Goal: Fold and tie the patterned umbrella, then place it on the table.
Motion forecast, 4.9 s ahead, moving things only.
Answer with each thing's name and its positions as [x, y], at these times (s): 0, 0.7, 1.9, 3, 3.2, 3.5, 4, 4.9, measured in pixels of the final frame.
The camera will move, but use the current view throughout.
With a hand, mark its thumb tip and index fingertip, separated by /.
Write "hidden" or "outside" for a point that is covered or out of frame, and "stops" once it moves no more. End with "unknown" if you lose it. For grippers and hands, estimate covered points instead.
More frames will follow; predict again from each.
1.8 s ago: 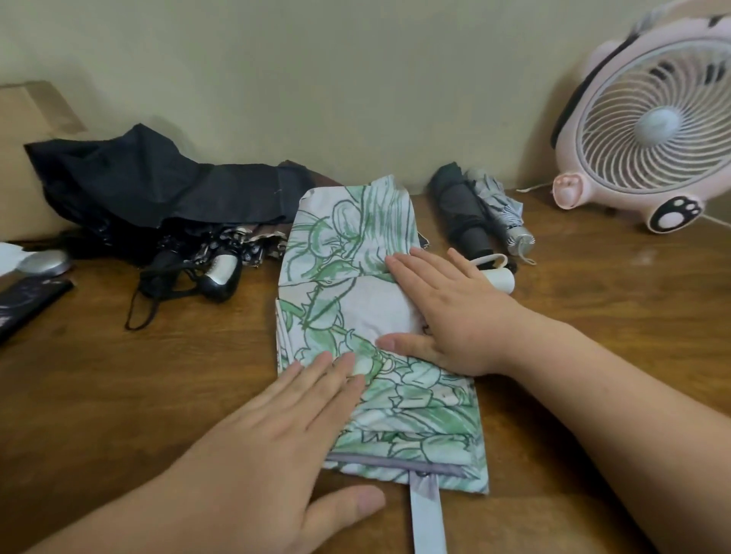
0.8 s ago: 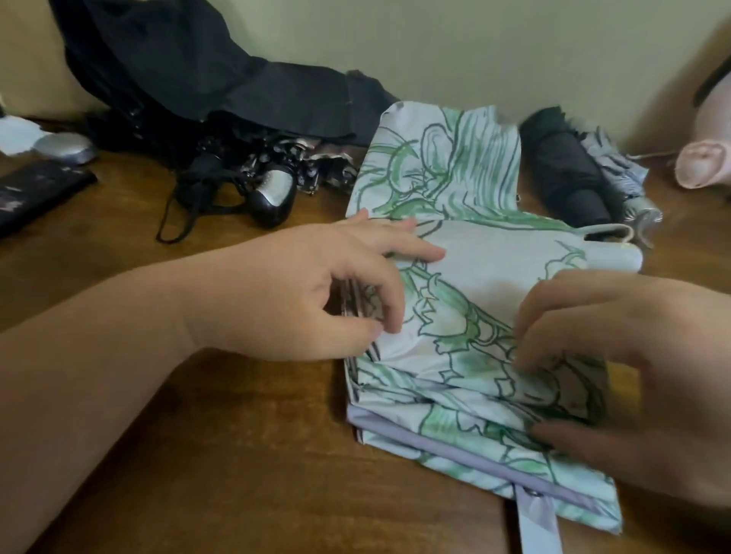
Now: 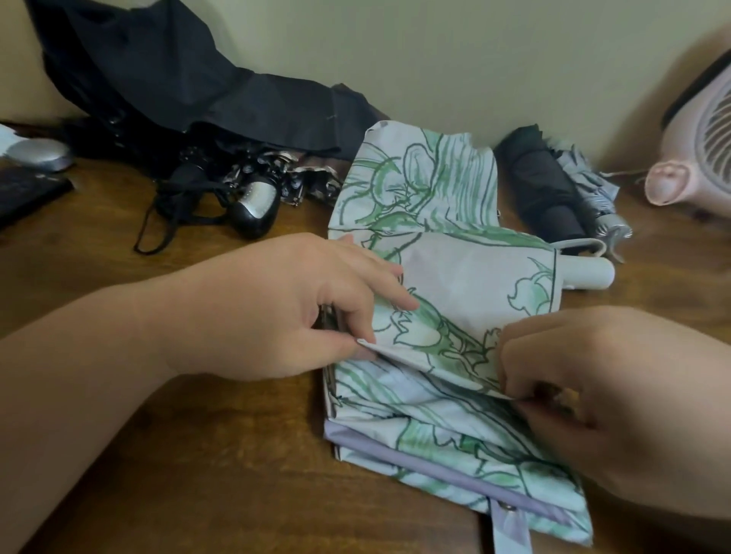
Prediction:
white umbrella with green floral pattern: hidden hidden hidden [460, 266] [475, 265] [477, 274] [472, 285] [452, 301]

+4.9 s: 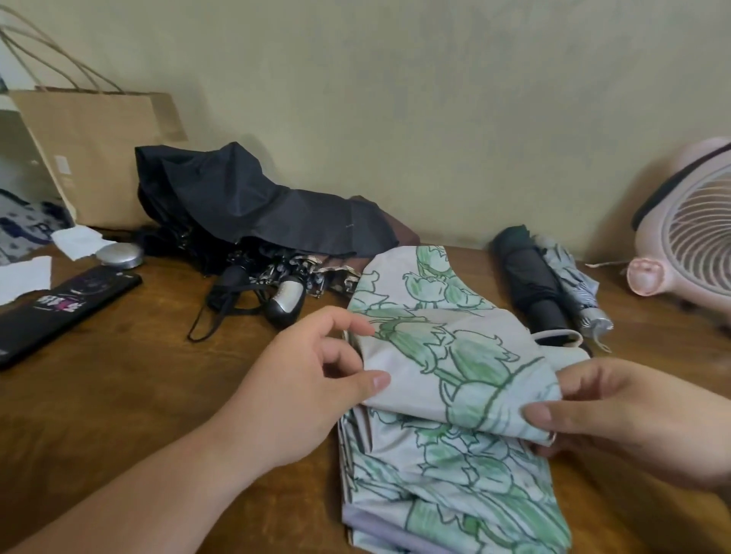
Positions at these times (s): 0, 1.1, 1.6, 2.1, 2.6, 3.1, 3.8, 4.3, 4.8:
white umbrella with green floral pattern: [445, 394] [460, 394] [466, 380] [454, 390] [444, 403] [435, 399] [435, 403] [430, 413] [437, 449]
left hand: [388, 373]/[376, 331] [470, 349]/[462, 308] [506, 411]/[517, 339] [484, 403]/[489, 319] [468, 424]/[454, 359] [463, 412]/[459, 355] [489, 463]/[479, 347] [413, 419]/[470, 370] [420, 403]/[396, 384]
right hand: [525, 431]/[517, 444] [513, 449]/[551, 484] [518, 345]/[533, 354] [497, 362]/[464, 341] [483, 419]/[459, 356] [483, 426]/[461, 364] [463, 242]/[469, 235] [545, 410]/[536, 354] [519, 459]/[514, 424]

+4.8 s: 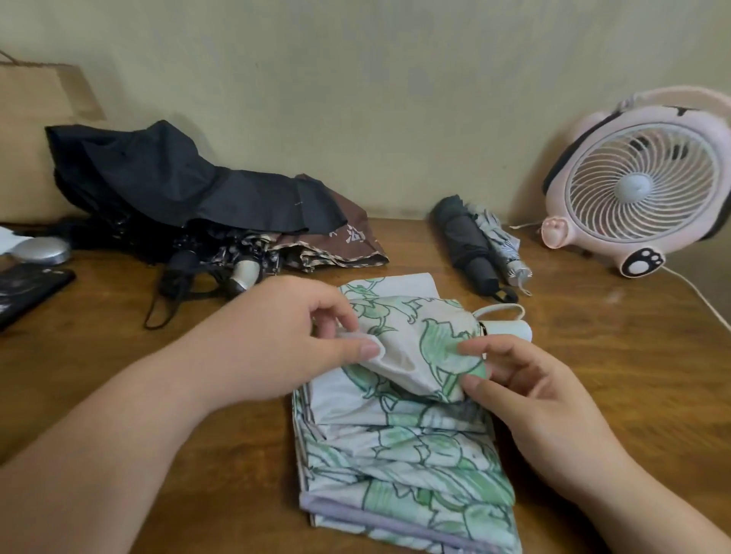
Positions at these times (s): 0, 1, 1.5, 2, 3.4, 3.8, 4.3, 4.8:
white umbrella with green floral pattern: [400, 383] [397, 377] [399, 376] [403, 375] [404, 374] [407, 374] [401, 378] [401, 367]
left hand: [383, 344]/[360, 334] [368, 374]/[335, 371] [329, 347]/[302, 380] [321, 358]/[325, 348] [339, 385]/[329, 394] [352, 350]/[329, 342] [428, 362]/[438, 304] [424, 378]/[407, 326]
right hand: [465, 381]/[459, 354] [460, 398]/[451, 385] [482, 386]/[471, 378] [469, 386]/[464, 382] [468, 393]/[462, 393] [462, 398]/[460, 395] [462, 404]/[461, 407] [390, 300]/[384, 293]

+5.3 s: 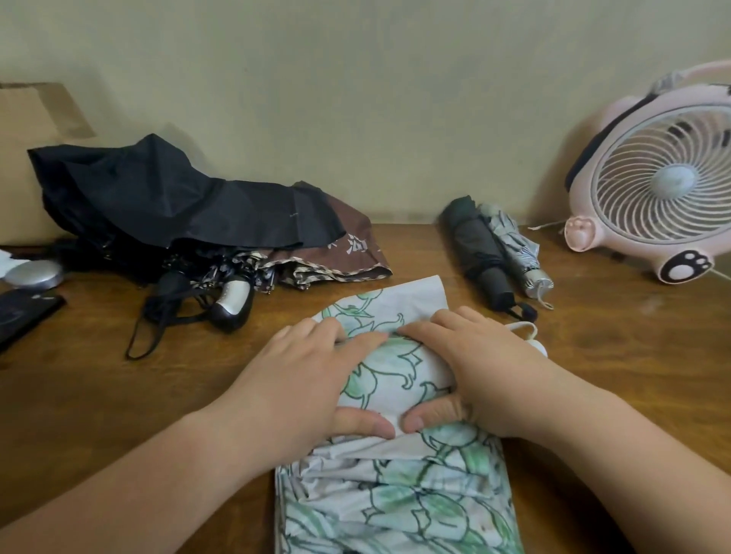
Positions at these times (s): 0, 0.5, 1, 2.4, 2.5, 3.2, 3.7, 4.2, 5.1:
left hand: [396, 431]/[392, 324] [389, 398]/[386, 342] [376, 430]/[424, 373] [369, 410]/[357, 347] [374, 414]/[367, 339] [460, 421]/[437, 327] [380, 342]/[372, 337] [374, 338]/[381, 348] [344, 310]/[349, 308]
right hand: [401, 432]/[389, 326] [413, 418]/[401, 339] [413, 279]/[412, 260] [456, 338]/[452, 297] [453, 347]/[462, 301] [450, 420]/[446, 337] [454, 431]/[443, 345] [455, 416]/[460, 365] [474, 400]/[450, 379]

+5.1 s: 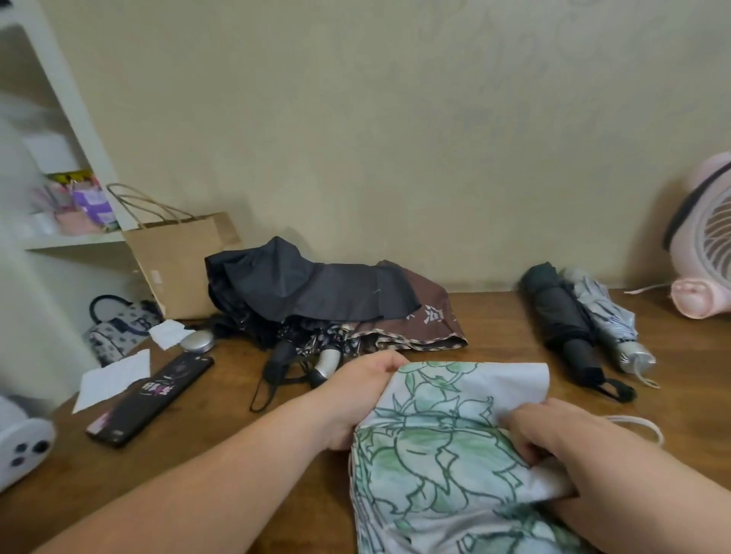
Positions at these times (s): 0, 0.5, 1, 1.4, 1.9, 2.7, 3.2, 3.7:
white umbrella with green floral pattern: [463, 463] [465, 462] [468, 470] [452, 462] [456, 462] [452, 470] [444, 467] [440, 471]
right hand: [552, 484]/[525, 458] [523, 440]/[504, 435] [545, 472]/[506, 449] [522, 502]/[478, 435] [543, 498]/[510, 445] [485, 434]/[499, 420] [487, 471]/[482, 451] [472, 497]/[450, 415]

